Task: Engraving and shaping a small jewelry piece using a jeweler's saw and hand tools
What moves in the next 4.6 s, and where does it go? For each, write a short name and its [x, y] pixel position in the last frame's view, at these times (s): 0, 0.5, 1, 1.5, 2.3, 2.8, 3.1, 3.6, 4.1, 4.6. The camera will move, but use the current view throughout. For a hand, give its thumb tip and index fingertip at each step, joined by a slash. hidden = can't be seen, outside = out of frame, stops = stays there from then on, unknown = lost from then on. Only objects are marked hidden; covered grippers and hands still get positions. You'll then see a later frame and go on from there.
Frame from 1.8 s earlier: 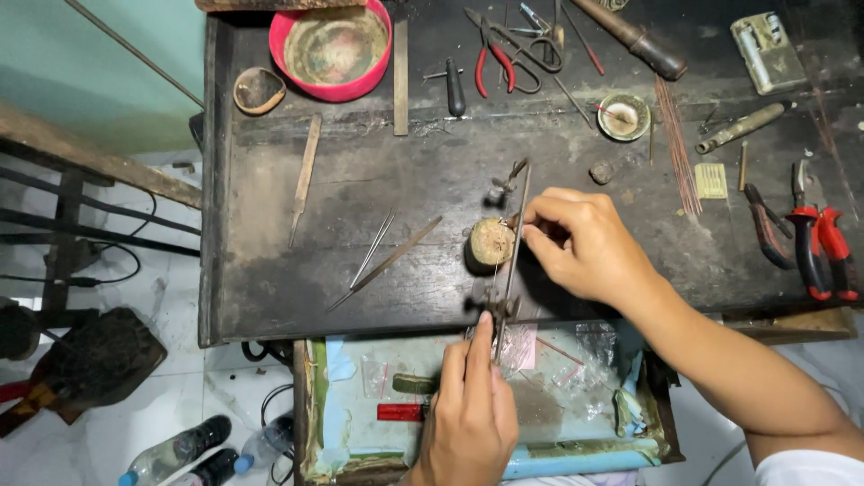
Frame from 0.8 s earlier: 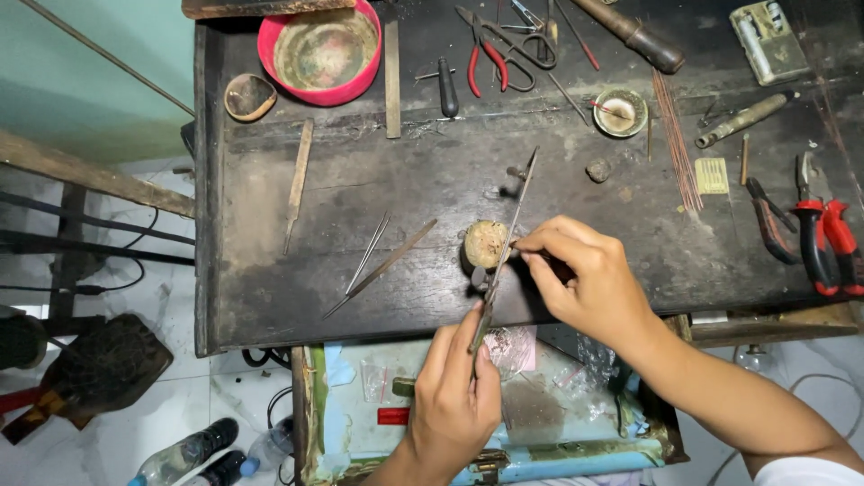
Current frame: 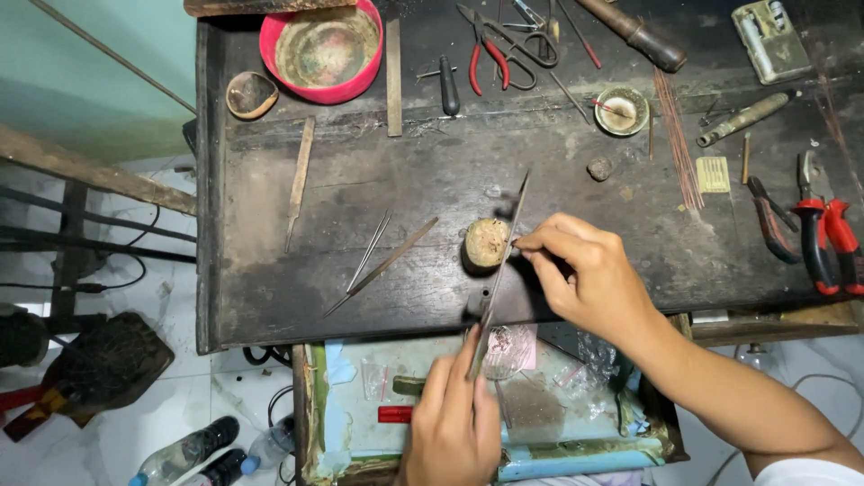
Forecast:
jeweler's saw: [495, 283] [495, 293] [493, 289] [497, 283] [501, 271] [501, 276] [509, 247] [508, 248] [505, 259] [459, 285]
left hand: [480, 380]/[477, 328] [476, 394]/[477, 342] [479, 393]/[478, 339] [483, 386]/[485, 339] [489, 369]/[484, 317] [486, 375]/[481, 323] [493, 337]/[489, 287] [494, 341]/[489, 293] [492, 353]/[486, 304] [463, 367]/[459, 338]

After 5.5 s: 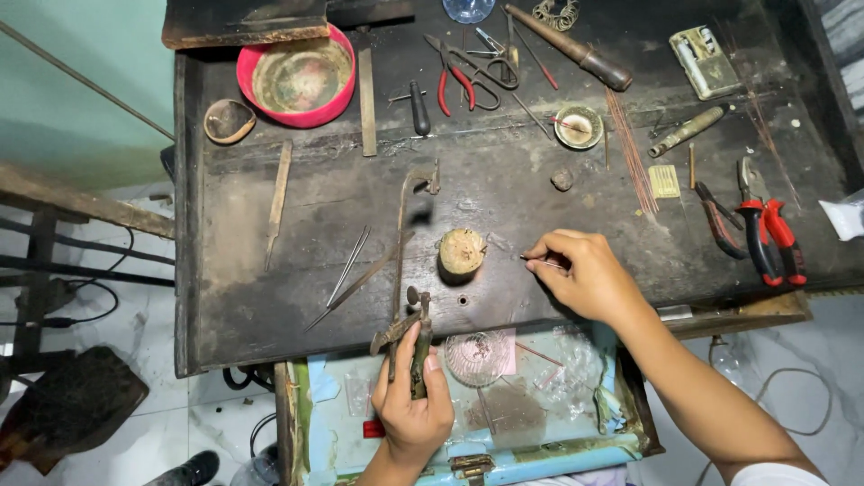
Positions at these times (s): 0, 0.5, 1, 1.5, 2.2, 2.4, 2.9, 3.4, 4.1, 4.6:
jeweler's saw: [406, 283] [412, 282] [469, 290] [475, 286] [474, 283] [473, 282] [468, 277] [475, 262] stops
small metal jewelry piece: [524, 257] [493, 328] [483, 239] [479, 230] [478, 231] [479, 231] [484, 249] stops
left hand: [427, 360]/[413, 328] [431, 359]/[417, 330] [455, 390]/[451, 344] [455, 382]/[455, 330] [463, 382]/[456, 328] [465, 382]/[458, 328] [458, 369]/[451, 325] [462, 348]/[456, 307] [463, 355]/[459, 306] [466, 356]/[460, 307]
right hand: [531, 262]/[534, 264] [499, 335]/[501, 337] [489, 237]/[494, 239] [495, 235]/[500, 243] [491, 236]/[498, 244] [489, 235]/[494, 242] [497, 253]/[496, 253] stops

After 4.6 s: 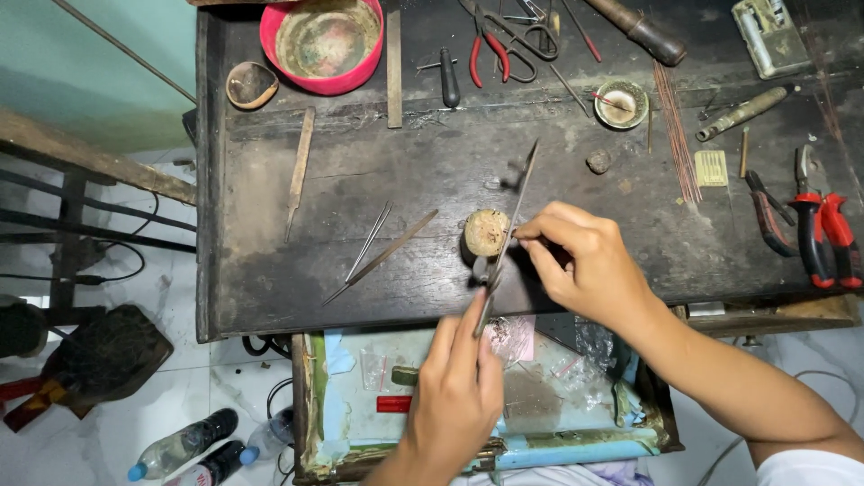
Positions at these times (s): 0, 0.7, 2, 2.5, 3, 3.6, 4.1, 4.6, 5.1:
jeweler's saw: [502, 250] [493, 276] [509, 230] [510, 234] [506, 241] [493, 271] [481, 280] [445, 282] [431, 276]
small metal jewelry piece: [513, 234] [511, 232] [514, 234] [514, 233] [513, 233] [512, 235] [521, 223] [517, 220] [491, 229]
left hand: [487, 343]/[483, 292] [478, 375]/[478, 322] [493, 320]/[489, 270] [492, 327]/[489, 277] [488, 331]/[485, 284] [476, 365]/[479, 316] [464, 361]/[467, 333] [453, 360]/[442, 328] [449, 358]/[436, 326]
right hand: [526, 238]/[520, 239] [525, 239]/[519, 238] [527, 240]/[519, 239] [527, 239]/[522, 241] [527, 239]/[521, 238] [527, 240]/[521, 240] [544, 231]/[535, 231] [539, 223]/[529, 223] [500, 235]/[510, 235]

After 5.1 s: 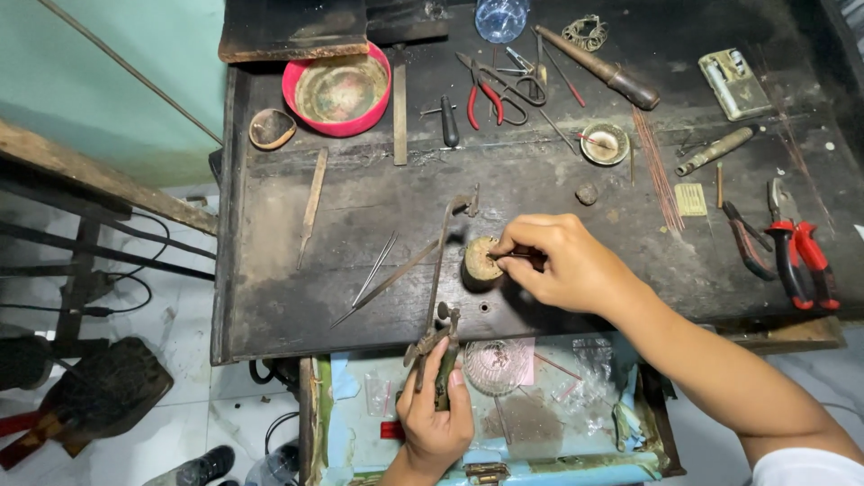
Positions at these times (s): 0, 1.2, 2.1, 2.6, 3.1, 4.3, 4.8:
jeweler's saw: [437, 297] [490, 305] [497, 291] [500, 284] [480, 289] [505, 267] [495, 290]
small metal jewelry piece: [491, 254] [518, 246] [506, 241] [507, 238] [508, 252] stops
left hand: [454, 375]/[442, 344] [470, 392]/[466, 356] [481, 384]/[480, 332] [483, 377]/[483, 326] [466, 384]/[471, 351] [486, 350]/[484, 307] [472, 386]/[480, 339]
right hand: [500, 259]/[509, 259] [532, 251]/[528, 253] [519, 242]/[523, 251] [520, 243]/[525, 253] [521, 256]/[518, 256] stops

